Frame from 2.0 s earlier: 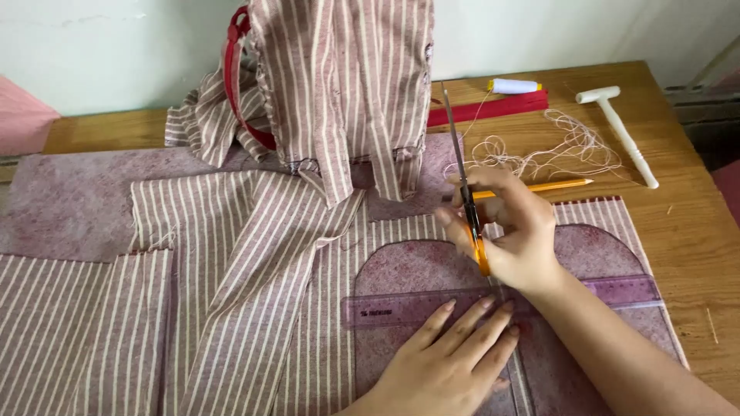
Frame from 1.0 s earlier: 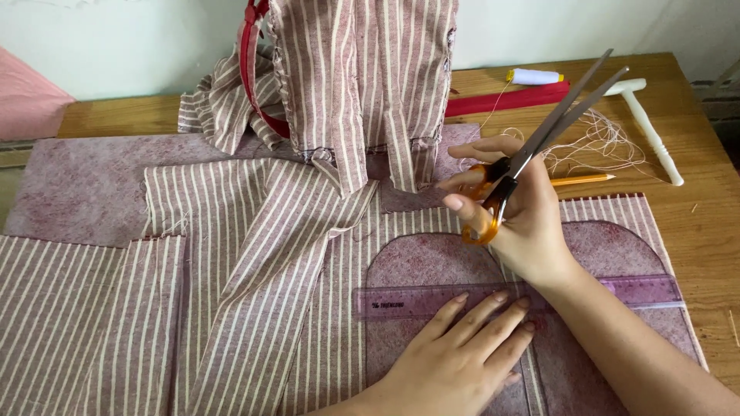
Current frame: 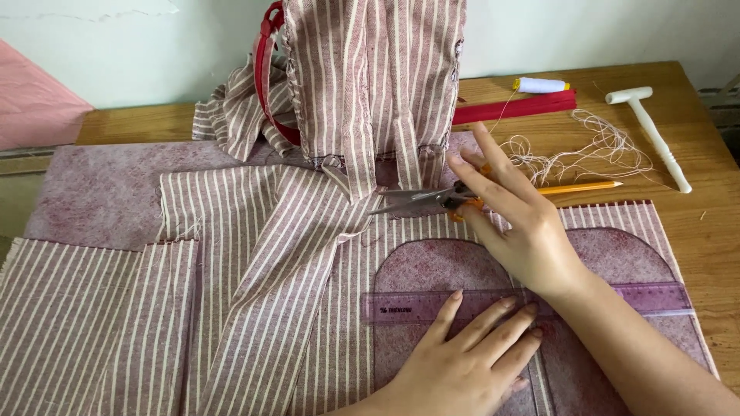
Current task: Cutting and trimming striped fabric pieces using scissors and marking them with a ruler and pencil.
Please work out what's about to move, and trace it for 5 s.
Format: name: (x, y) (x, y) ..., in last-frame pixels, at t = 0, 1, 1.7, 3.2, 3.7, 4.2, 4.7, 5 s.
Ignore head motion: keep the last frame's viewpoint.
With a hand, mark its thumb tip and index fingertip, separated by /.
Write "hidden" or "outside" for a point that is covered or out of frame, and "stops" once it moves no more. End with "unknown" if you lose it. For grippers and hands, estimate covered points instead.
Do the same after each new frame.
orange-handled scissors: (439, 201) (414, 209) (411, 210) (409, 214) (412, 214) (410, 214) (407, 215) (402, 216)
left hand: (525, 368)/(534, 333) (527, 368)/(535, 334) (524, 370)/(534, 333) (523, 369)/(533, 335) (524, 367)/(534, 333) (523, 368)/(533, 333) (523, 371)/(531, 335) (524, 354)/(536, 330)
right hand: (466, 207)/(453, 163) (453, 223)/(436, 197) (456, 222)/(430, 196) (450, 230)/(437, 222) (452, 220)/(447, 189) (445, 229)/(438, 197) (451, 224)/(441, 210) (459, 230)/(441, 223)

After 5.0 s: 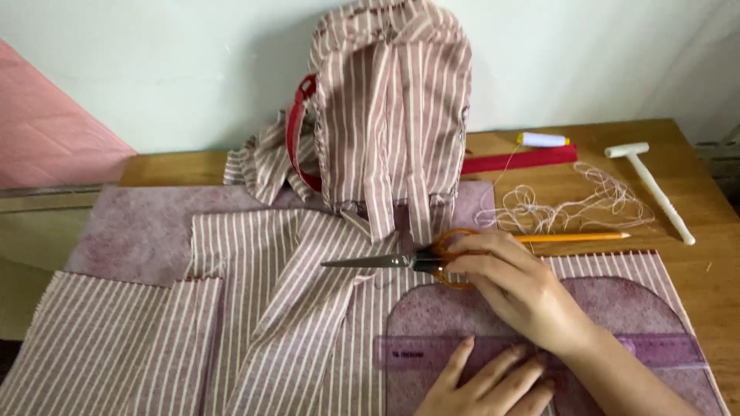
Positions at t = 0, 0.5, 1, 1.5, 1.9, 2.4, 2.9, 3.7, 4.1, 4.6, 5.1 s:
orange-handled scissors: (414, 261) (464, 215) (477, 218) (454, 231) (452, 233) (453, 235) (458, 229) (459, 224) (464, 221) (492, 219) (495, 220)
left hand: (537, 405)/(548, 381) (555, 380)/(547, 359) (362, 289)/(373, 259) (351, 266)/(356, 256) (348, 274)/(372, 243) (359, 260)/(354, 243) (367, 272)/(369, 265) (397, 303)/(403, 289) (380, 289)/(385, 269) (332, 270)/(344, 238) (359, 268)/(358, 251)
right hand: (468, 277)/(451, 269) (500, 242)/(500, 216) (495, 246)/(504, 207) (476, 258)/(475, 220) (473, 264)/(475, 221) (474, 260)/(474, 222) (479, 256)/(479, 221) (481, 252)/(484, 216) (487, 250)/(491, 211) (495, 255)/(507, 209) (489, 262)/(500, 222)

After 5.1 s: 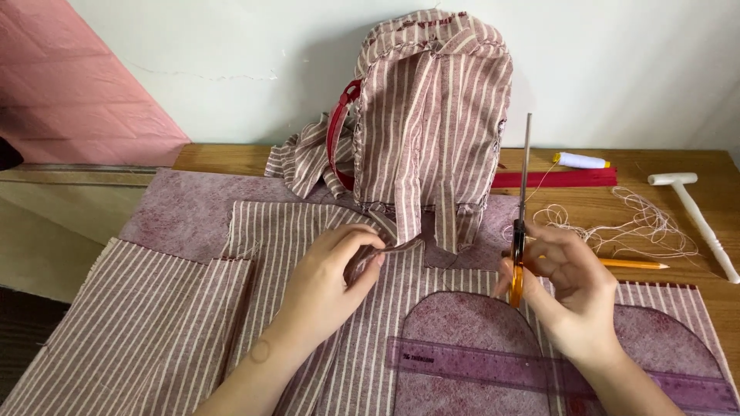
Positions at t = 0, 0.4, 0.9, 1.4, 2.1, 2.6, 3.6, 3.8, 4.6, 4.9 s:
orange-handled scissors: (519, 231) (514, 238) (511, 244) (495, 266) (474, 276) (478, 262) (470, 243) (467, 250) (460, 256) (459, 254)
left hand: (380, 264)/(380, 247) (400, 298)/(415, 286) (393, 290)/(411, 269) (406, 290)/(411, 232) (377, 251)/(384, 226) (378, 253)/(387, 227) (399, 272)/(408, 234) (399, 273)/(409, 233) (403, 279)/(411, 235) (402, 281)/(412, 235)
right hand: (509, 273)/(524, 234) (513, 281)/(519, 247) (510, 288)/(516, 248) (495, 299)/(495, 266) (482, 306)/(471, 277) (491, 298)/(481, 255) (490, 283)/(473, 238) (489, 292)/(470, 248) (483, 299)/(470, 253) (481, 297)/(464, 250)

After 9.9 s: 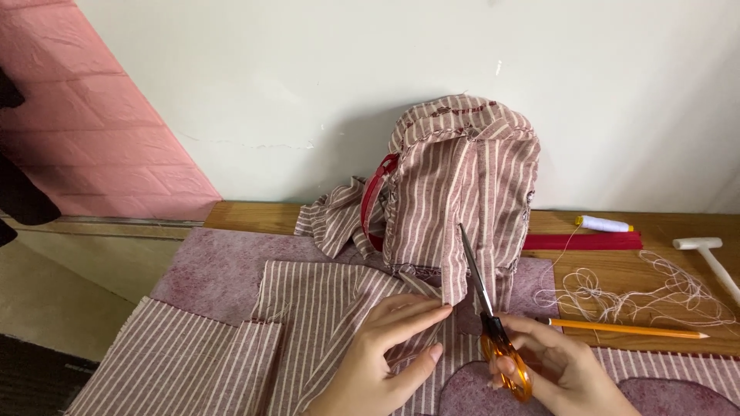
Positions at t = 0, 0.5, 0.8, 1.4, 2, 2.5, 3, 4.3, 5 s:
orange-handled scissors: (490, 320) (489, 320) (490, 318) (492, 320) (492, 322) (498, 305) (504, 300) stops
left hand: (440, 348)/(450, 307) (441, 349)/(449, 306) (441, 348)/(448, 305) (440, 348)/(449, 306) (441, 351)/(450, 309) (440, 343)/(441, 298) (461, 222)/(432, 192) (461, 239)/(435, 201) (466, 247)/(439, 203)
right hand: (505, 372)/(492, 322) (503, 370)/(491, 323) (511, 370)/(495, 318) (514, 366)/(496, 324) (504, 370)/(491, 324) (508, 353)/(502, 305) (508, 349)/(505, 297) (509, 346)/(521, 289) (514, 340)/(521, 290)

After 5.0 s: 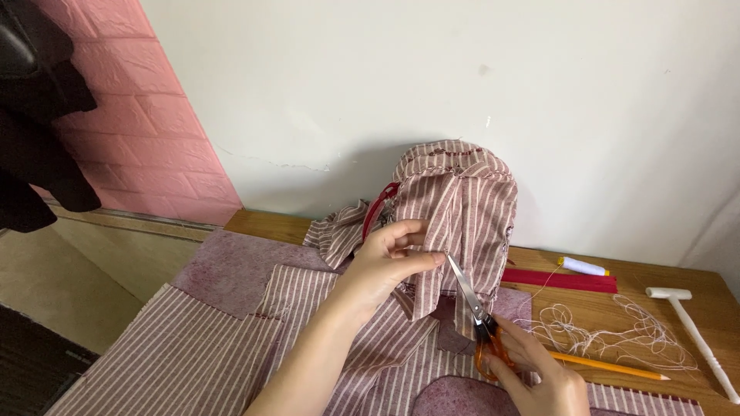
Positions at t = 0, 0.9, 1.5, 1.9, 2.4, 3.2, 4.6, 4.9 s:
right hand: (486, 362)/(495, 316) (488, 360)/(497, 314) (488, 360)/(498, 314) (487, 359)/(498, 314) (487, 359)/(497, 315) (489, 357)/(497, 314) (504, 358)/(495, 312) (491, 359)/(488, 315)

